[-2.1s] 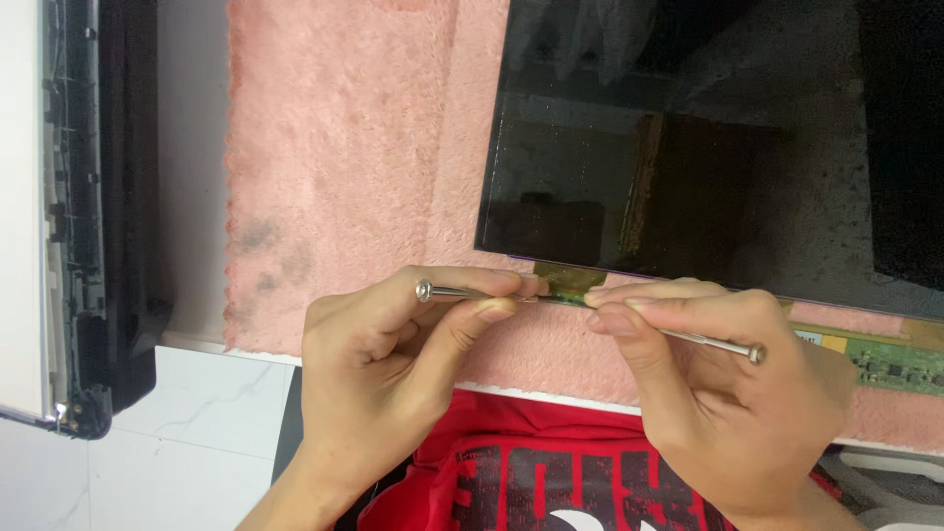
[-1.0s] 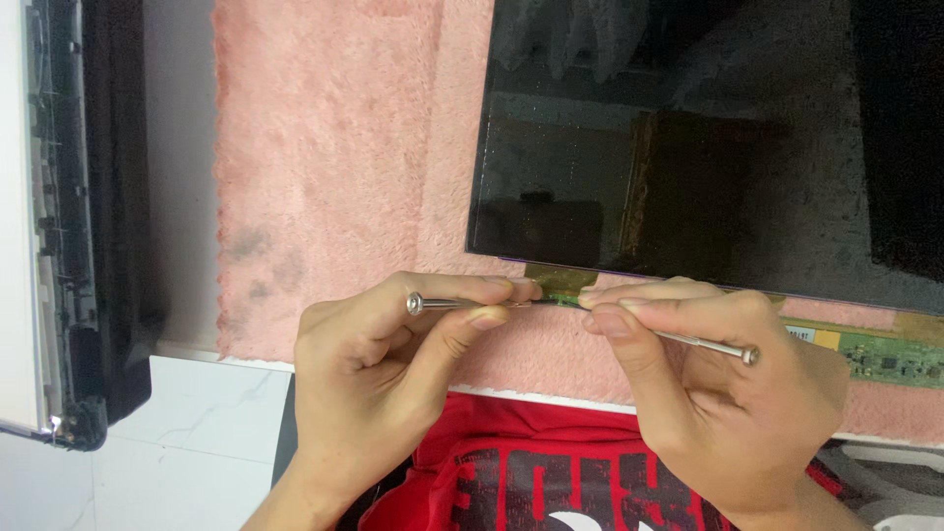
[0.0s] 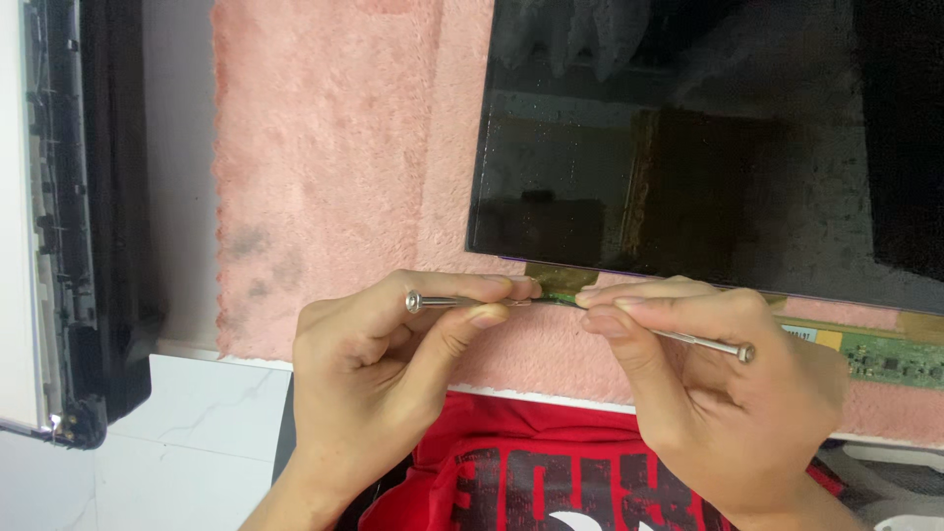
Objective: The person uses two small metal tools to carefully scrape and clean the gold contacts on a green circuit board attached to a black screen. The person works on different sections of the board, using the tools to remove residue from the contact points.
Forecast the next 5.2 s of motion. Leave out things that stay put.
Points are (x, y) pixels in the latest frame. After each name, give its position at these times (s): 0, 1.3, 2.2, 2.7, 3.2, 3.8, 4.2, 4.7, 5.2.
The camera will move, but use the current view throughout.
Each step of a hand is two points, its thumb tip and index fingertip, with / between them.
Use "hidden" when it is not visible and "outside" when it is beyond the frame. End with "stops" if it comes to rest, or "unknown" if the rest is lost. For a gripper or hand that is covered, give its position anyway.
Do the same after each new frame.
small silver screwdriver with black tip: (472, 302) (478, 305) (471, 301) (472, 307) (494, 316) (489, 312) (481, 307) (568, 464) (575, 433)
small silver precision screwdriver: (661, 332) (661, 329) (658, 325) (662, 330) (677, 336) (677, 327) (670, 325) (721, 289) (646, 248)
left hand: (490, 305)/(504, 295) (494, 307)/(510, 298) (486, 311)/(500, 294) (483, 318)/(500, 304) (502, 321)/(521, 304) (502, 319)/(521, 309) (491, 316)/(505, 300) (559, 486)/(585, 449) (547, 457)/(592, 424)
right hand: (604, 308)/(627, 310) (607, 311)/(632, 309) (604, 307)/(634, 311) (608, 311)/(637, 318) (627, 308)/(655, 323) (626, 304)/(652, 312) (622, 305)/(647, 312) (644, 283)/(670, 288) (597, 269)/(588, 246)

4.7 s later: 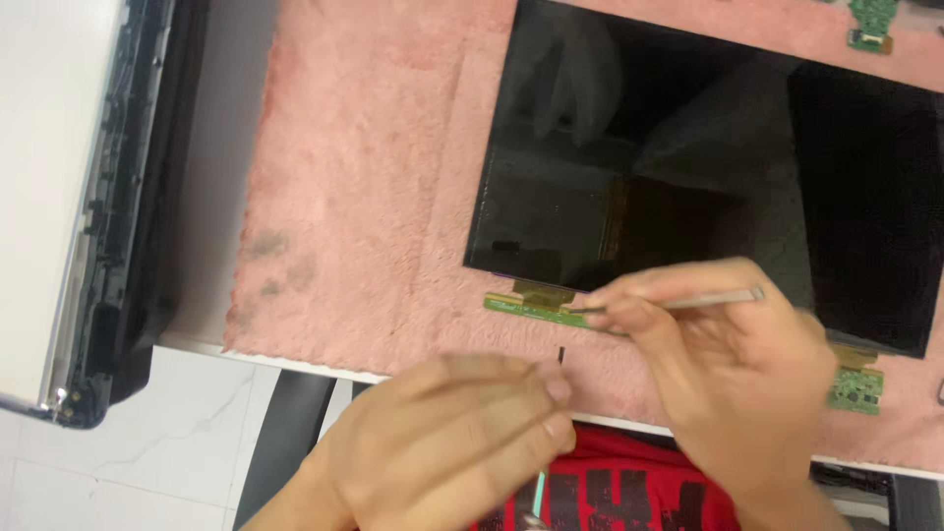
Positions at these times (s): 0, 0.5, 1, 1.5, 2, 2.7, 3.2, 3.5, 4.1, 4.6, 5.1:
small silver screwdriver with black tip: (547, 440) (554, 415) (555, 405) (554, 399) (541, 400) (543, 394) (531, 393) stops
small silver precision screwdriver: (671, 304) (613, 272) (607, 276) (598, 284) (603, 280) (595, 284) (594, 281) (593, 280) (577, 285) stops
left hand: (539, 456)/(562, 428) (530, 433)/(567, 411) (536, 420)/(569, 402) (524, 432)/(568, 394) (504, 431)/(552, 394) (510, 432)/(555, 394) (492, 425)/(546, 388) (486, 434)/(542, 391) (492, 424)/(543, 389) (486, 430)/(542, 390) (479, 435)/(540, 393)
right hand: (611, 298)/(632, 302) (574, 287)/(567, 269) (574, 286)/(565, 275) (572, 298)/(567, 298) (573, 288)/(577, 304) (557, 300)/(565, 301) (560, 293)/(568, 302) (557, 295)/(564, 300) (547, 293)/(549, 301) stops

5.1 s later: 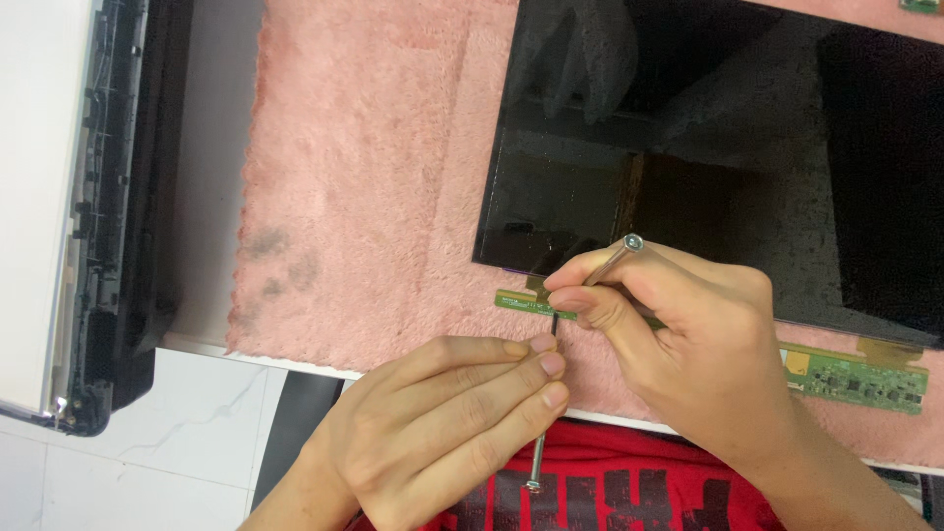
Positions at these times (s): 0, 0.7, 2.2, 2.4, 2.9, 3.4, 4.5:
small silver precision screwdriver: (596, 274) (592, 276) (586, 269) (610, 261) (599, 259) (594, 260) (588, 262)
right hand: (563, 289)/(564, 297) (564, 284)/(564, 303) (558, 287)/(556, 300) (577, 269)/(564, 278) (559, 286)/(571, 266) (555, 280)/(567, 265) (554, 283)/(568, 293)

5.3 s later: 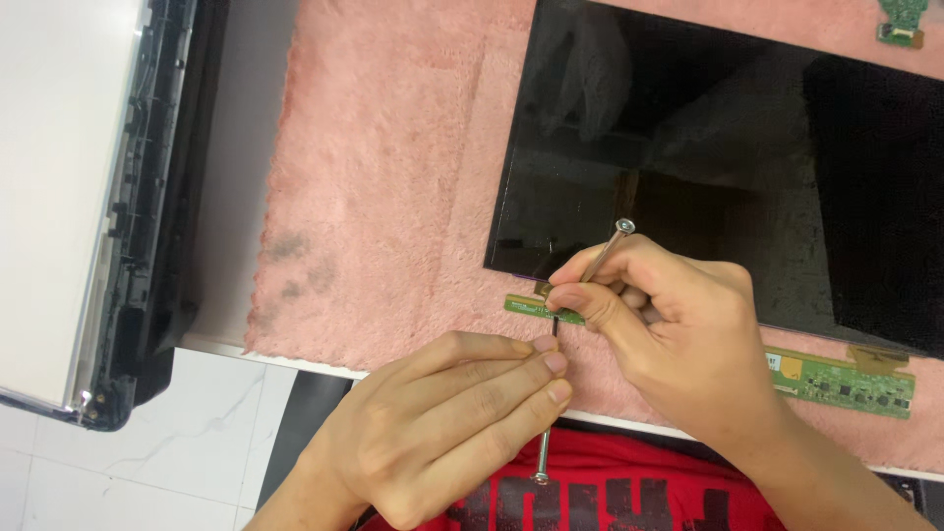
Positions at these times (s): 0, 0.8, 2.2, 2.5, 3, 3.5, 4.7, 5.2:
small silver screwdriver with black tip: (549, 398) (548, 398) (544, 397) (540, 397) (538, 394) (537, 394) (577, 403) (583, 400)
small silver precision screwdriver: (590, 270) (589, 272) (591, 273) (590, 273) (590, 282) (588, 280) (635, 277) (630, 278)
left hand: (514, 422)/(562, 394) (516, 423)/(561, 393) (512, 421)/(557, 392) (512, 433)/(551, 394) (506, 418)/(552, 390) (496, 432)/(550, 392) (553, 425)/(588, 405) (560, 418)/(595, 399)
right hand: (559, 288)/(584, 315) (558, 290)/(568, 309) (554, 292)/(562, 309) (555, 291)/(560, 305) (552, 295)/(562, 312) (550, 297)/(556, 309) (590, 299)/(613, 273) (588, 300)/(611, 283)

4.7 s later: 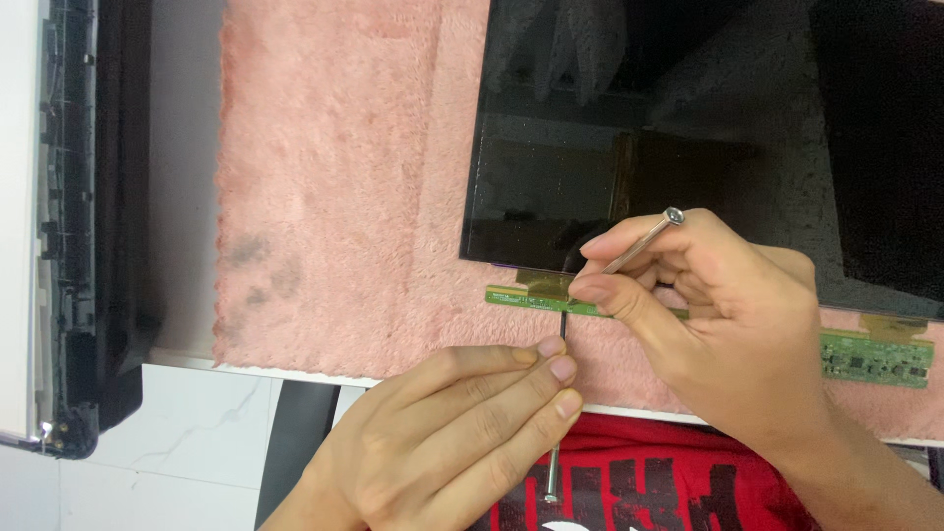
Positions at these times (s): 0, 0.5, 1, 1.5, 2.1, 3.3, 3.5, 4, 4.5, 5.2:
small silver screwdriver with black tip: (558, 406) (564, 403) (565, 403) (479, 379) (490, 325) stops
small silver precision screwdriver: (621, 258) (616, 259) (612, 258) (697, 309) (662, 317) (665, 328) stops
left hand: (531, 432)/(570, 407) (539, 424)/(578, 401) (541, 426)/(577, 400) (504, 374)/(505, 360) (489, 340)/(511, 334) stops
right hand: (574, 284)/(597, 256) (572, 286)/(595, 267) (567, 285)/(592, 264) (625, 312)/(669, 299) (608, 319)/(622, 316) (604, 324)/(622, 322) (603, 326)/(617, 320) (604, 326)/(618, 321) (602, 325)/(618, 320) (591, 326)/(602, 321)

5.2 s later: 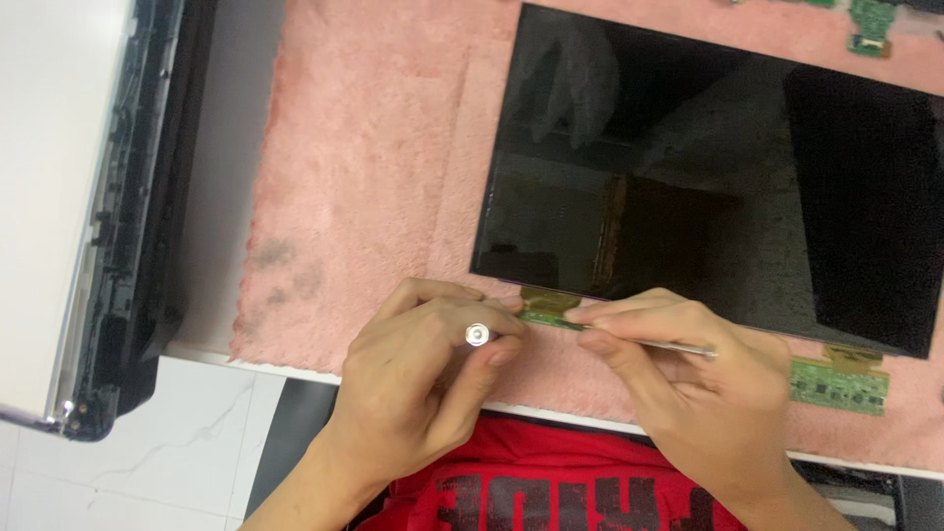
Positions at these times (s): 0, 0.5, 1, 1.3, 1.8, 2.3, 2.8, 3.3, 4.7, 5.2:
small silver screwdriver with black tip: (497, 329) (481, 350) (662, 416) (662, 329) (633, 322) (613, 310) (629, 326) (565, 387) (661, 339) (663, 346)
small silver precision screwdriver: (649, 342) (905, 320) (902, 370) (890, 380) (844, 377) (801, 349) (799, 342) (818, 340) (799, 382) (807, 389)
left hand: (500, 344)/(514, 340) (485, 345)/(499, 336) (683, 422)/(688, 413) (681, 348)/(681, 324) (649, 335)/(647, 314) (629, 319)/(624, 300) (648, 335)/(649, 323) (590, 392)/(589, 387) (679, 354)/(684, 332) (684, 357)/(688, 339)
right hand: (587, 339)/(597, 334) (824, 304)/(858, 298) (834, 373)/(867, 359) (820, 388)/(848, 371) (807, 381)/(810, 367) (761, 352)/(761, 338) (764, 340)/(771, 336) (774, 333)/(792, 325) (742, 367)/(778, 367) (740, 372)/(773, 374)

